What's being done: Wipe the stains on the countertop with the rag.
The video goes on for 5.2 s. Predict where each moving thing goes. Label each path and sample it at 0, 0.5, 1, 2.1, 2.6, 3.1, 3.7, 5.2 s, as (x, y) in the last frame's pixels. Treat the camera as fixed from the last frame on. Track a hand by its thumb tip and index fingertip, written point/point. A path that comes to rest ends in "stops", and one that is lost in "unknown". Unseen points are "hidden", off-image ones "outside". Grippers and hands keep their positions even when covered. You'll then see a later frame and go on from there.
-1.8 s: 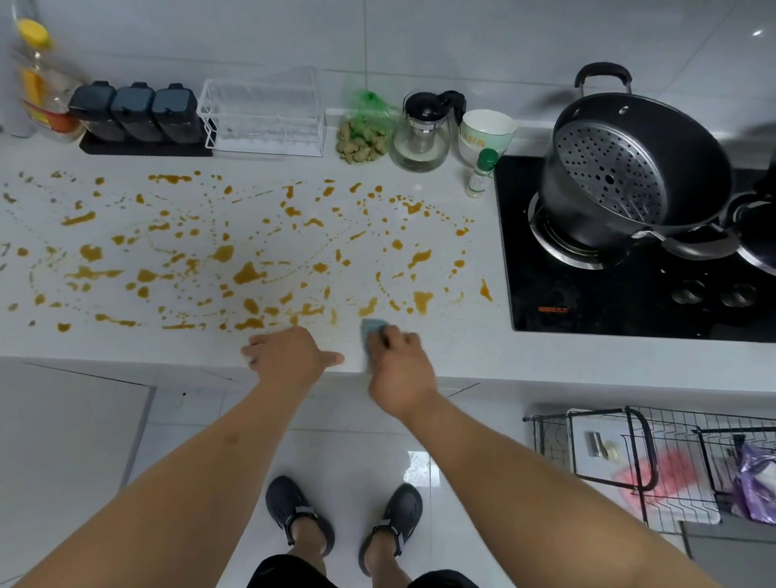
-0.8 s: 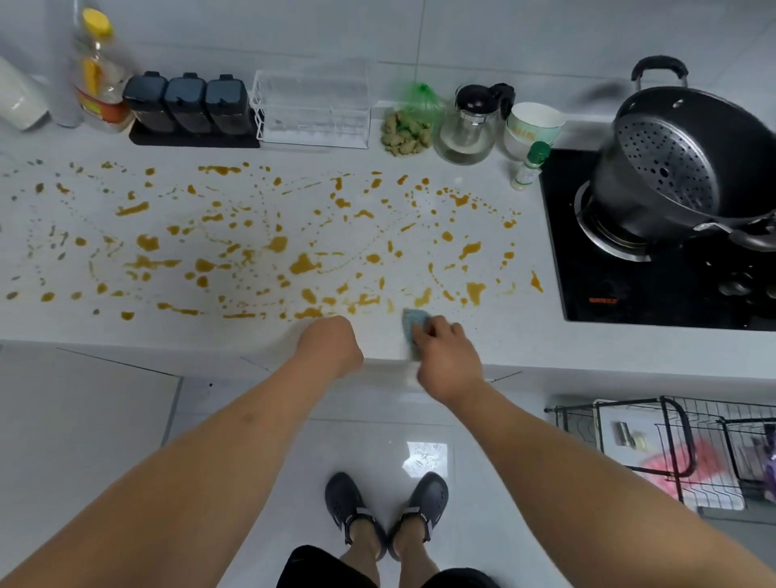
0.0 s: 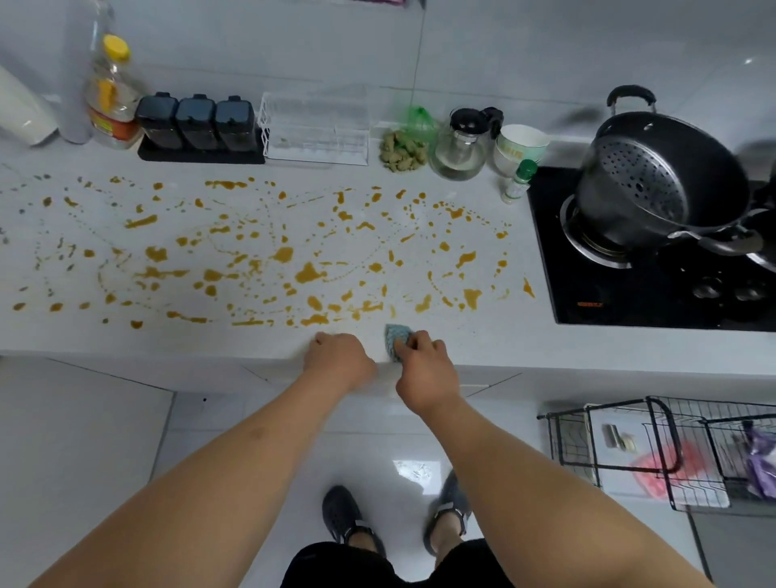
blue-green cleaning rag: (398, 338) (536, 294) (512, 275) (492, 297) (472, 285) (533, 270) (521, 288) (513, 298)
left hand: (365, 363)/(343, 359) (446, 341)/(365, 339) (442, 352)/(385, 347) (441, 349)/(376, 345) (440, 351)/(380, 347) (442, 351)/(396, 355) (443, 349)/(370, 337) (352, 348)/(283, 350)
right hand: (412, 374)/(403, 350) (540, 322)/(532, 310) (522, 296)/(516, 279) (517, 324)/(500, 309) (475, 319)/(475, 301) (547, 291)/(536, 274) (534, 326)/(521, 296) (517, 323)/(515, 294)

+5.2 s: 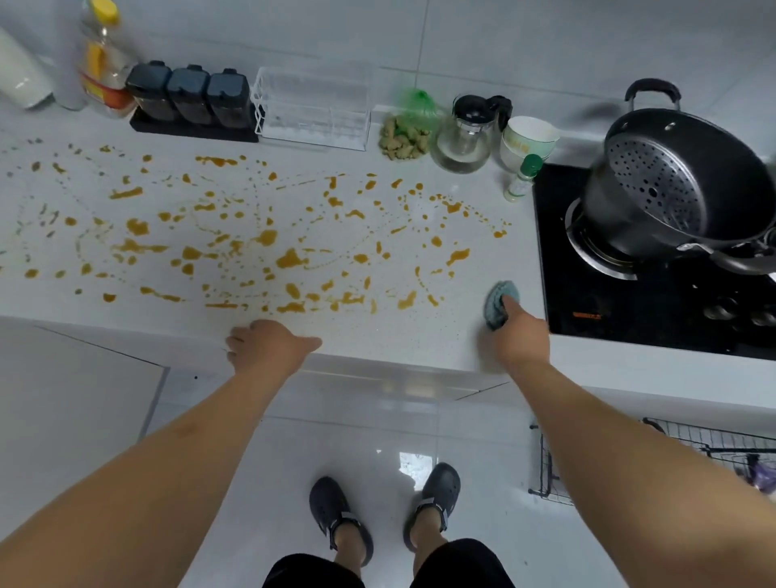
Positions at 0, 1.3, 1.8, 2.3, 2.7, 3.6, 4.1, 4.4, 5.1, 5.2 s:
blue-green cleaning rag: (500, 302) (384, 319) (382, 314) (450, 323) (357, 326) (412, 318) (492, 253) (417, 266) (395, 286) (397, 307)
left hand: (322, 341)/(253, 338) (338, 349)/(274, 331) (337, 349)/(276, 336) (340, 348)/(281, 345) (341, 349)/(278, 344) (339, 344)/(267, 335) (386, 341)/(337, 354) (387, 343)/(328, 345) stops
right hand: (501, 330)/(503, 298) (414, 354)/(392, 332) (400, 347)/(387, 327) (491, 311)/(491, 296) (370, 360)/(361, 317) (428, 349)/(418, 312) (493, 279)/(492, 254) (419, 287)/(417, 261) (410, 314)/(399, 296) (425, 334)/(407, 322)

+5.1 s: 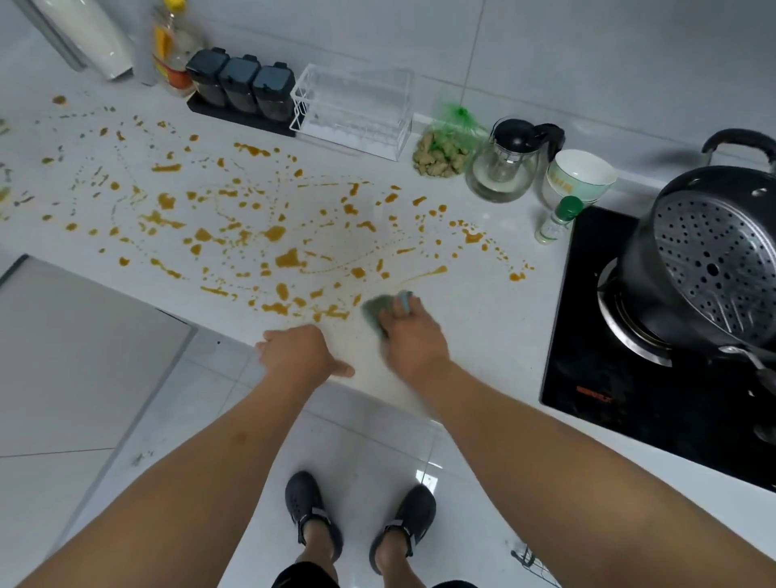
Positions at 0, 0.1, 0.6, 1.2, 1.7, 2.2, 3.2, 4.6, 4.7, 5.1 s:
blue-green cleaning rag: (384, 309) (382, 332) (392, 312) (469, 293) (457, 341) (374, 329) (427, 366) (447, 287) (476, 279) (442, 260)
left hand: (358, 370)/(308, 354) (359, 370)/(308, 355) (357, 368)/(307, 358) (358, 368)/(310, 357) (358, 375)/(308, 357) (352, 371)/(299, 345) (306, 361)/(298, 354) (389, 378)/(380, 338) stops
right hand: (392, 343)/(387, 321) (403, 367)/(390, 349) (398, 345)/(391, 321) (456, 317)/(467, 289) (478, 386)/(457, 345) (368, 371)/(371, 335) (432, 407)/(434, 359) (461, 316)/(452, 283) (488, 305)/(483, 271) (444, 284)/(448, 258)

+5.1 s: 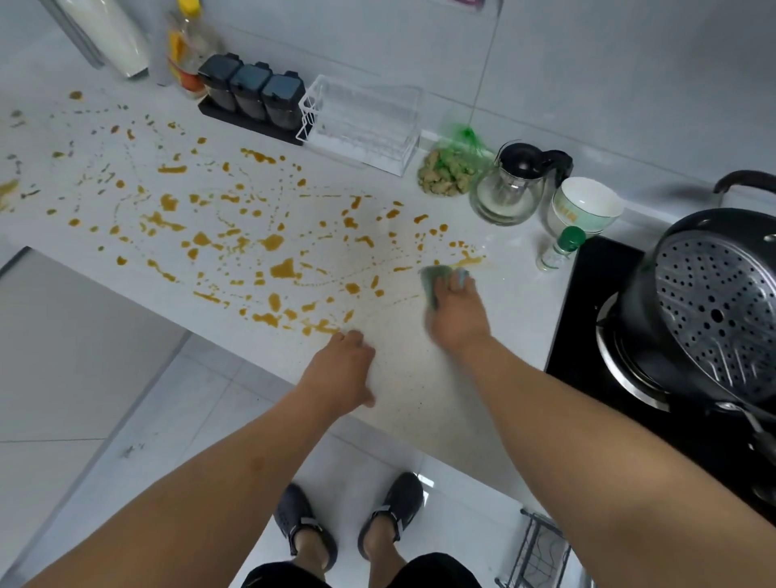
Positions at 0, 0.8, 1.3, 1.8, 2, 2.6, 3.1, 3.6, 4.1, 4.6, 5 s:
blue-green cleaning rag: (439, 281) (408, 315) (495, 278) (491, 298) (495, 286) (481, 309) (405, 318) (453, 289) (469, 324) (359, 336) (349, 312)
left hand: (374, 399)/(368, 352) (375, 400)/(369, 351) (376, 399)/(371, 349) (374, 400)/(370, 351) (373, 399)/(369, 351) (371, 400)/(367, 351) (372, 400)/(368, 351) (300, 360)/(258, 330) (290, 374)/(249, 353) (288, 368)/(246, 360) (290, 371)/(252, 349)
right hand: (438, 306)/(446, 279) (423, 341)/(409, 315) (478, 313)/(480, 305) (494, 319)/(494, 315) (481, 309)/(483, 300) (512, 292)/(496, 291) (406, 360)/(401, 337) (435, 316)/(443, 300) (455, 355)/(464, 325) (355, 372)/(358, 341) (354, 334)/(356, 317)

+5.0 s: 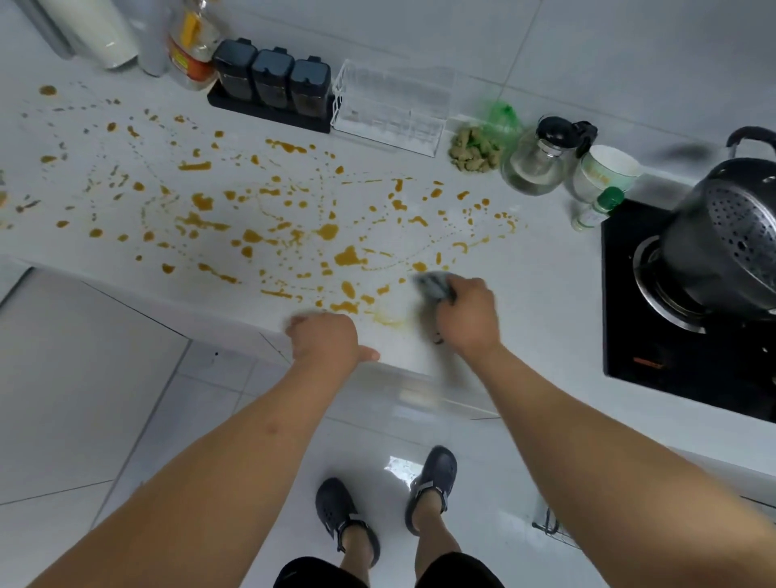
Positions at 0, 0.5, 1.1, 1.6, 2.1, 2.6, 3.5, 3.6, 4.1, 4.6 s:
blue-green cleaning rag: (435, 287) (516, 299) (499, 295) (397, 328) (377, 304) (500, 312) (501, 320) (446, 308) (420, 313) (359, 305)
left hand: (377, 355)/(326, 341) (376, 357)/(327, 348) (376, 356)/(329, 352) (376, 357)/(331, 349) (369, 350)/(331, 347) (322, 338)/(302, 349) (282, 375)/(275, 328) (282, 375)/(275, 325) (284, 374)/(276, 325) (287, 375)/(276, 319)
right hand: (448, 307)/(439, 292) (510, 329)/(509, 312) (495, 323)/(486, 302) (422, 374)/(402, 350) (376, 344)/(372, 323) (494, 344)/(491, 332) (487, 338)/(498, 335) (432, 328)/(442, 319) (427, 332)/(426, 320) (379, 311)/(370, 302)

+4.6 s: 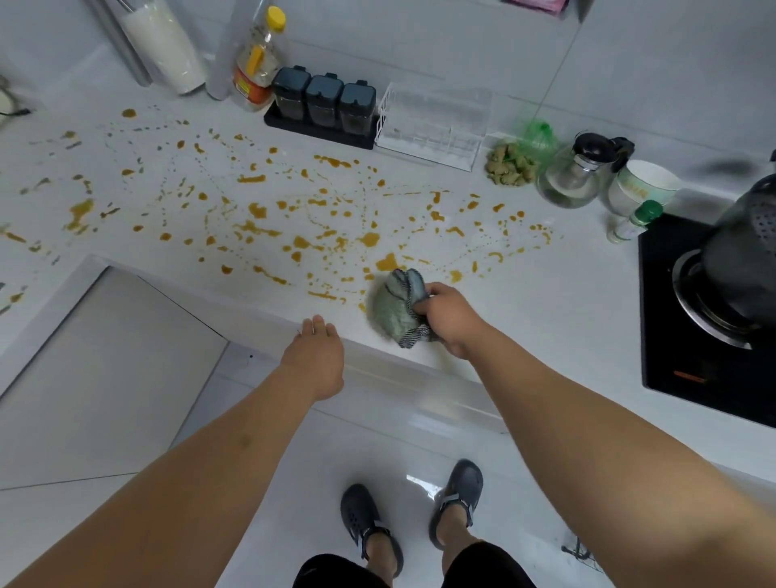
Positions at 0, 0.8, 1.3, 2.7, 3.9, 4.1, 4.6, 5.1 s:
blue-green cleaning rag: (401, 307) (525, 317) (448, 322) (541, 244) (492, 278) (544, 245) (492, 286) (593, 261)
left hand: (331, 371)/(322, 318) (326, 372)/(324, 320) (376, 338)/(371, 343) (456, 332)/(418, 318) (459, 332)/(426, 316) stops
right hand: (420, 313)/(412, 304) (509, 339)/(521, 320) (441, 354)/(444, 317) (540, 265)/(525, 249) (500, 299)/(483, 280) (552, 252)/(536, 245) (493, 309)/(489, 283) (582, 273)/(597, 260)

